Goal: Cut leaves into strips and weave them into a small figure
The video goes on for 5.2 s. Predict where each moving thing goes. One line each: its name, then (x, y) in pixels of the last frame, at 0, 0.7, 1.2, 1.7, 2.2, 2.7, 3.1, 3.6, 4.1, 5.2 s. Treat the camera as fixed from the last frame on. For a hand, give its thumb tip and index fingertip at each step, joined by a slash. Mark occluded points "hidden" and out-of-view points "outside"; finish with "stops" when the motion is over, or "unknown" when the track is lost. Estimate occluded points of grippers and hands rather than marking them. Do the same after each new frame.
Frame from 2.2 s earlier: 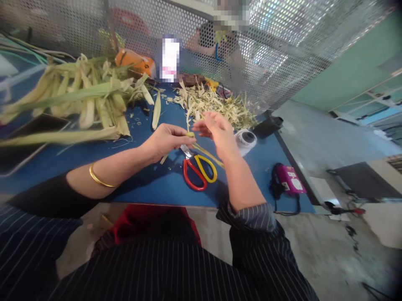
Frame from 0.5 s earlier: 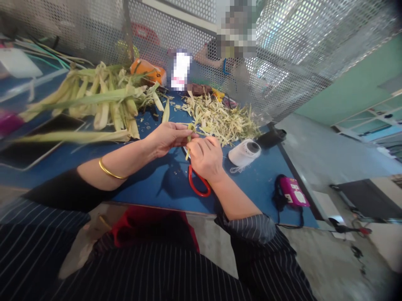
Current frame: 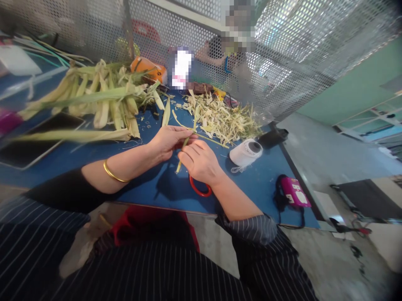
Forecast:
woven green leaf strips: (192, 135) (189, 133) (191, 134) (195, 144) (198, 147) (199, 155) (198, 143) (197, 145) (194, 132) (194, 133)
left hand: (193, 132)/(194, 134) (194, 128)/(186, 134) (195, 123)/(194, 135) (205, 145)/(196, 149) (207, 146)/(200, 155) (206, 156)/(203, 163) (203, 140)/(203, 149) (204, 145)/(202, 151) (198, 133)/(200, 131) (196, 132)/(196, 130)
right hand: (183, 156)/(181, 158) (197, 141)/(198, 147) (205, 133)/(201, 138) (201, 135)/(203, 139) (198, 138)/(200, 144) (198, 138)/(202, 145) (214, 127)/(208, 135) (202, 133)/(201, 142) (196, 139)/(199, 145) (193, 145)/(191, 146)

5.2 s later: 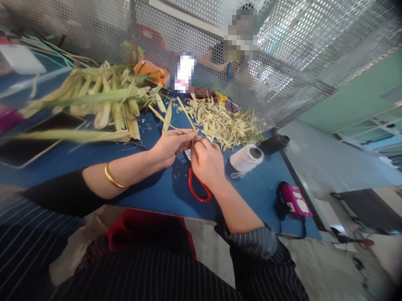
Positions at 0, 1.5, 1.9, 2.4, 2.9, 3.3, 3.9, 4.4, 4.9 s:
woven green leaf strips: (195, 136) (198, 147) (197, 151) (199, 153) (194, 141) (193, 138) (194, 137) (193, 134) (193, 138)
left hand: (196, 135)/(197, 134) (204, 148)/(202, 154) (203, 152)/(196, 161) (203, 156)/(199, 164) (197, 135)/(199, 142) (195, 134)/(197, 139) (193, 139)/(196, 135) (196, 131)/(196, 134) (197, 136)/(194, 140)
right hand: (194, 149)/(191, 150) (209, 136)/(210, 148) (200, 141)/(200, 143) (199, 140)/(199, 145) (200, 144)/(202, 149) (201, 145)/(201, 150) (191, 153)/(187, 156) (203, 139)/(204, 134) (195, 144)/(198, 146)

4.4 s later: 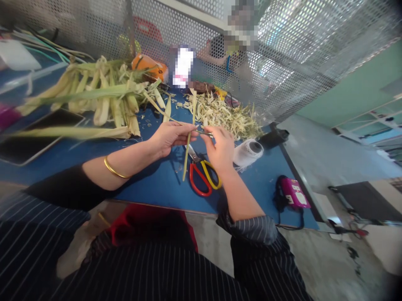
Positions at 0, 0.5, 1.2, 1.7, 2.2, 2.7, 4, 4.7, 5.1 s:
woven green leaf strips: (193, 130) (193, 133) (194, 135) (200, 133) (195, 138) (192, 138) (188, 137) (190, 134) (190, 134)
left hand: (196, 126)/(197, 129) (197, 132)/(194, 135) (196, 131)/(196, 134) (195, 134)/(198, 130) (198, 137)/(197, 141) (195, 135)/(195, 135) (192, 131)/(193, 137) (194, 133)/(198, 131) (199, 140)/(200, 141)
right hand: (203, 135)/(204, 129) (195, 139)/(198, 142) (194, 140)/(196, 148) (199, 137)/(203, 146) (196, 141)/(202, 152) (196, 140)/(200, 150) (195, 148)/(191, 149) (196, 144)/(191, 142) (189, 147)/(185, 148)

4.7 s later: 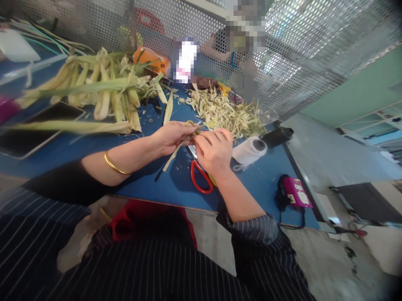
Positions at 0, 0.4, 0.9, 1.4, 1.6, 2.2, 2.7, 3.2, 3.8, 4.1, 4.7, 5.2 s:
woven green leaf strips: (192, 130) (193, 131) (195, 132) (189, 124) (191, 127) (201, 136) (194, 126) (198, 131) (196, 127) (196, 128) (201, 138) (206, 141)
left hand: (197, 129)/(200, 128) (202, 137)/(202, 138) (203, 136)/(200, 133) (196, 128)/(193, 125) (197, 133)/(197, 130) (207, 144)/(206, 145) (197, 131)/(195, 133) (199, 135)/(194, 137) (195, 133)/(193, 132) (196, 133)/(194, 133) (197, 141)/(200, 146) (199, 144)/(203, 147)
right hand: (199, 141)/(193, 139) (191, 144)/(186, 145) (202, 133)/(200, 139) (201, 142)/(194, 138) (201, 137)/(197, 135) (208, 133)/(209, 140) (211, 141)/(204, 132) (209, 134)/(207, 135) (205, 136)/(206, 144) (202, 140)/(204, 147) (204, 133)/(208, 138) (211, 132)/(214, 137)

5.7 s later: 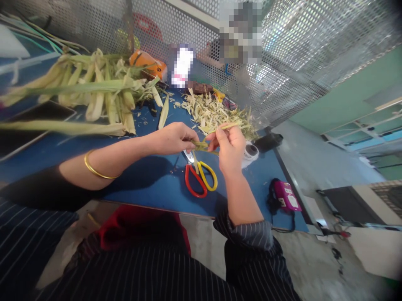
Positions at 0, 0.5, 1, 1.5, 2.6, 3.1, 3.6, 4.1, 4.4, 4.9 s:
woven green leaf strips: (200, 145) (200, 146) (194, 134) (189, 131) (188, 130) (186, 128) (191, 138) (193, 142) (195, 150) (199, 157)
left hand: (190, 148)/(194, 154) (194, 152)/(190, 156) (198, 140)/(189, 147) (194, 135)/(190, 140) (195, 122)/(192, 132) (193, 128)/(187, 131) (200, 132)/(193, 144) (200, 143)/(192, 149) (203, 155)/(192, 160) (205, 158)/(194, 168)
right hand: (219, 128)/(219, 132) (213, 131)/(212, 133) (205, 135)/(205, 135) (191, 146)/(185, 140) (195, 140)/(197, 142) (199, 141)/(198, 151) (204, 133)/(203, 138) (212, 130)/(213, 142) (200, 137)/(199, 142) (198, 139)/(199, 144)

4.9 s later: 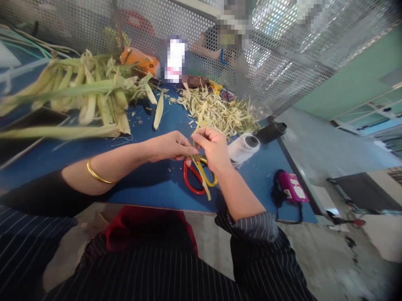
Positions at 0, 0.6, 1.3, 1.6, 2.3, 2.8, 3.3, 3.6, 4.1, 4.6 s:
woven green leaf strips: (195, 153) (187, 136) (185, 123) (187, 127) (186, 127) (185, 125) (186, 125) (184, 127) stops
left hand: (201, 153)/(190, 164) (195, 131)/(188, 144) (191, 127)/(191, 128) (193, 131)/(191, 131) (190, 130)/(188, 126) (189, 127)/(187, 123) (188, 128)/(189, 123) (187, 127)/(188, 125) (193, 134)/(189, 134) (189, 122)/(184, 132)
right hand: (193, 135)/(195, 139) (198, 134)/(193, 138) (194, 135)/(194, 139) (185, 138)/(185, 145) (185, 143)/(186, 150) (185, 142)/(186, 149) (186, 142)/(188, 150) (188, 138)/(188, 145) (191, 138)/(191, 144) (194, 133)/(191, 141)

